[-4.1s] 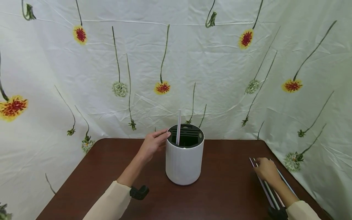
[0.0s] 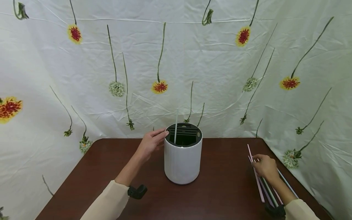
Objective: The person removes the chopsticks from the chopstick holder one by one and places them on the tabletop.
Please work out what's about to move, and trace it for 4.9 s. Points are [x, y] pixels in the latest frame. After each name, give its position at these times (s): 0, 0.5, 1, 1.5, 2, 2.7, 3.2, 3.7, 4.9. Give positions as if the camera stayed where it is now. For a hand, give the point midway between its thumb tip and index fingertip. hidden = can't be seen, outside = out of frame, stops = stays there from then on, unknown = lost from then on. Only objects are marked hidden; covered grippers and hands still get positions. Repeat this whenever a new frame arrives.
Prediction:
pink chopstick: [256, 173] [255, 179] stops
pale green chopstick: [176, 127] [176, 127] [176, 127] [176, 127] [176, 127] [176, 127] [182, 126] [218, 106] [247, 174]
right hand: [245, 160] [243, 165] [243, 168] [227, 146] [179, 128] [168, 132] [178, 116] [210, 101] [235, 160]

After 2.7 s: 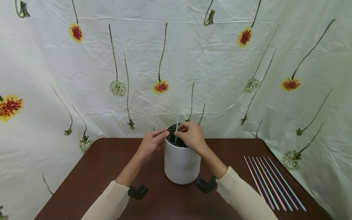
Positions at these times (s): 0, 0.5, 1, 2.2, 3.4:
pale green chopstick: [177, 127] [183, 127] [219, 107] [247, 175] hidden
right hand: [169, 132] [179, 117] [211, 102] [235, 161] unknown

